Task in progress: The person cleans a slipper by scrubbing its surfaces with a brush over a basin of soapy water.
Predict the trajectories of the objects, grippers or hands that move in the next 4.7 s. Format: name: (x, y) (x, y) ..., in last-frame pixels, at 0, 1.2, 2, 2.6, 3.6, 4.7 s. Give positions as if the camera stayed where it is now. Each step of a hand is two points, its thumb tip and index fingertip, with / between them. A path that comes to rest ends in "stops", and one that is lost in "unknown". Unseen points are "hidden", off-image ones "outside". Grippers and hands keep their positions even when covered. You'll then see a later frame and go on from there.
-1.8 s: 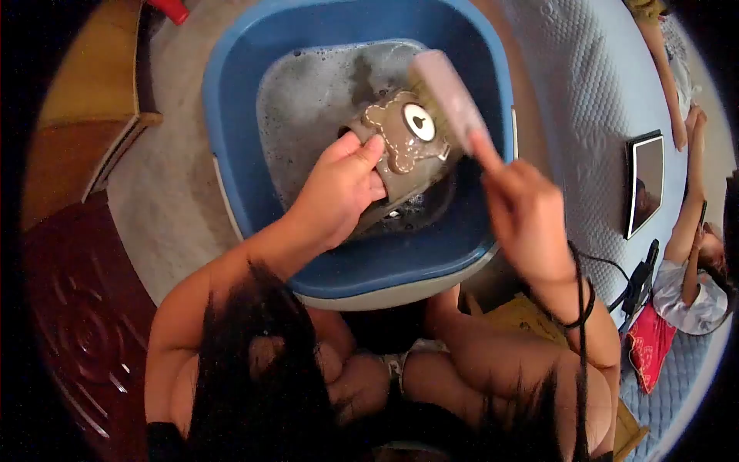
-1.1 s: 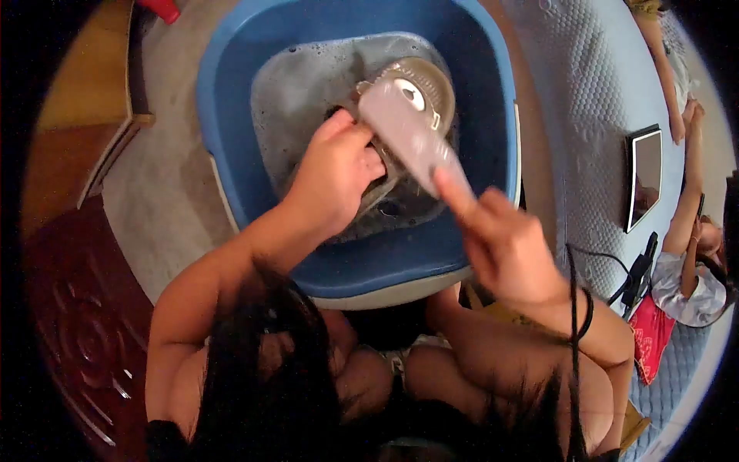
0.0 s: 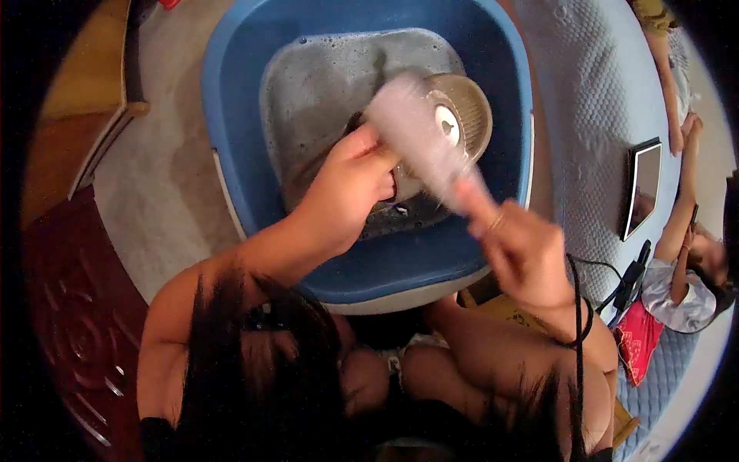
brown bear slipper: (406, 162) (410, 168) (412, 171) (407, 163) (414, 165) (399, 126)
pink scrub brush: (436, 156) (463, 120) (429, 177) (420, 167) (478, 119) (493, 106)
left hand: (402, 142)/(420, 127) (412, 141)/(431, 135) (404, 141)/(423, 129) (403, 145)/(417, 132) (402, 130)/(425, 122) (426, 143)/(442, 117)
right hand: (489, 227)/(464, 182) (500, 205)/(483, 155) (505, 227)/(475, 186) (495, 239)/(455, 201) (512, 216)/(489, 162) (531, 203)/(516, 154)

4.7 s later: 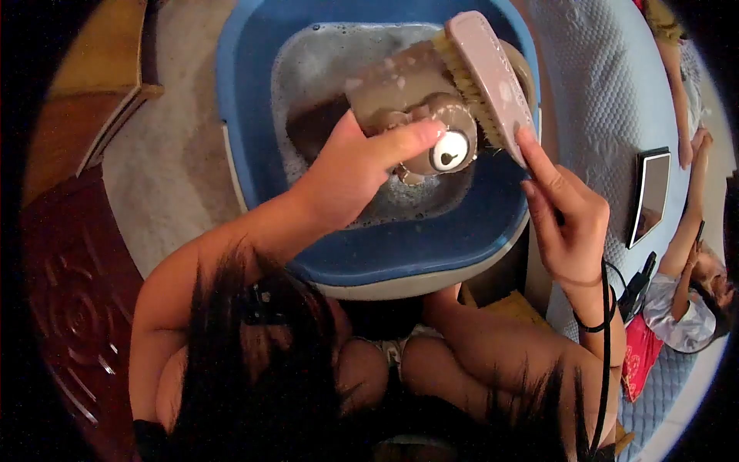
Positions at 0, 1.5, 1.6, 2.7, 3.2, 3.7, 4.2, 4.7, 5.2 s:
brown bear slipper: (404, 102) (369, 126) (372, 139) (395, 138) (397, 147) (394, 150) (394, 154) (388, 148) (380, 148)
pink scrub brush: (499, 90) (439, 139) (393, 141) (405, 182) (406, 187) (396, 190) (396, 191) (386, 188) (373, 193)
left hand: (430, 118)/(447, 97) (411, 199)/(419, 154) (405, 207)/(410, 161) (380, 146)/(385, 143) (384, 154)/(386, 152) (372, 152)/(374, 150) (372, 153)/(373, 155) (356, 144)/(357, 140) (344, 154)/(343, 148)
right hand: (535, 189)/(521, 137) (520, 210)/(474, 167) (490, 207)/(436, 159) (533, 259)/(543, 221) (645, 220)/(649, 230) (675, 216)/(677, 212) (585, 138)/(572, 118) (617, 200)/(618, 185) (678, 219)/(668, 219)

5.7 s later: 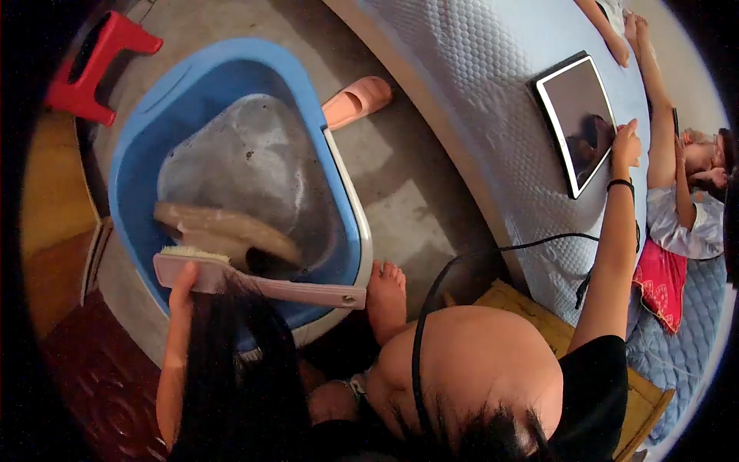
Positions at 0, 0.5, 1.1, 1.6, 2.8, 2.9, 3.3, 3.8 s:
brown bear slipper: (226, 238) (224, 237) (224, 234) (214, 229) (219, 251) (218, 254) (217, 253) (218, 262)
pink scrub brush: (237, 281) (233, 283) (234, 276) (228, 267) (232, 227) (237, 248) (224, 253) (228, 255)
left hand: (189, 264)/(203, 250) (178, 264)/(199, 255) (182, 260)/(202, 250) (217, 260)/(228, 241) (252, 289)/(248, 248) (253, 290)/(247, 247) (244, 284)/(235, 245) (255, 303)/(253, 268)
right hand: (633, 119)/(620, 126) (631, 120)/(620, 127) (646, 112)/(638, 110) (270, 306)/(230, 281) (275, 259)/(242, 220) (279, 280)/(238, 247) (282, 269)/(249, 251) (275, 271)/(232, 251)

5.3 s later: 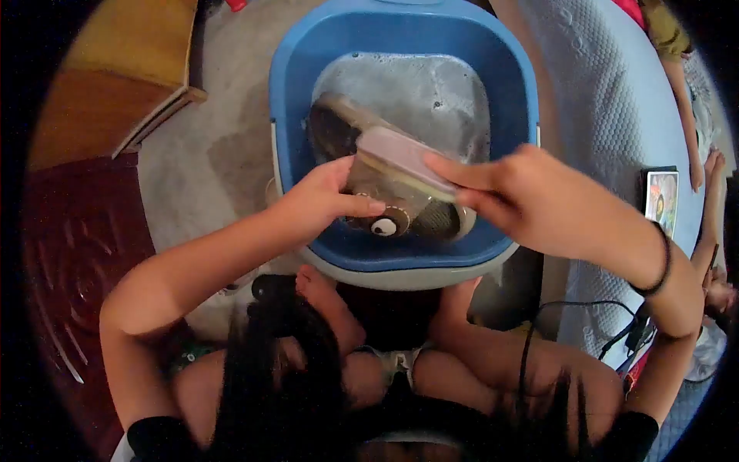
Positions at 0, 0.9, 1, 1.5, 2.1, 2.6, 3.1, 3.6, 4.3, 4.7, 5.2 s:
brown bear slipper: (387, 176) (397, 108) (412, 118) (417, 166) (406, 164) (414, 167) (400, 133) (407, 176) (414, 168) (404, 160) (410, 174)
pink scrub brush: (421, 164) (450, 164) (426, 159) (428, 126) (420, 143) (450, 115) (429, 176) (433, 161) (409, 133) (432, 156) (429, 169)
left hand: (386, 206)/(396, 172) (408, 183)/(421, 130) (411, 197)/(422, 143) (416, 203)/(433, 173) (396, 228)/(416, 179) (401, 228)/(422, 175) (410, 197)/(415, 166) (416, 219)/(429, 188) (415, 211)/(427, 182) (400, 194)/(421, 161) (362, 105)/(422, 147)
right hand: (471, 195)/(448, 172) (516, 227)/(450, 136) (494, 217)/(422, 136) (474, 168)/(426, 107) (456, 188)/(408, 132) (470, 164)/(447, 99) (457, 216)/(423, 157) (463, 205)/(439, 153) (449, 185)/(409, 123) (473, 204)/(436, 142) (480, 216)/(432, 162)

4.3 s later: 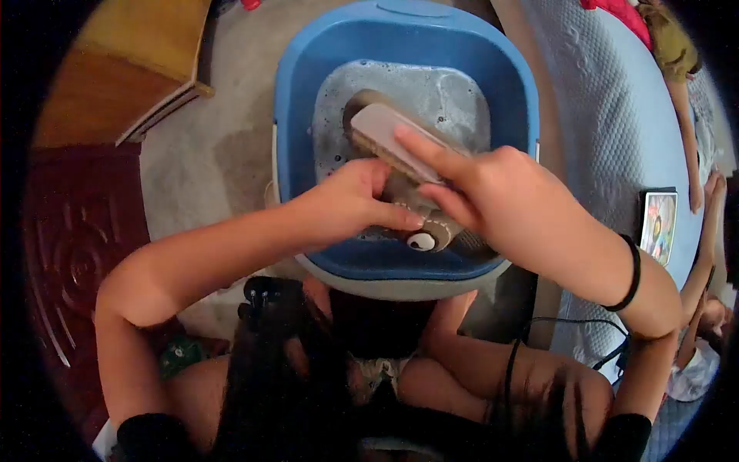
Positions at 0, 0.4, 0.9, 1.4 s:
pink scrub brush: (410, 144) (431, 168) (428, 181) (431, 174)
left hand: (412, 221)/(425, 194) (398, 204)/(421, 173) (366, 114)/(422, 159) (347, 86)/(437, 153)
right hand: (447, 198)/(411, 134) (470, 218)/(437, 155) (476, 230)/(431, 174) (482, 220)/(434, 165)

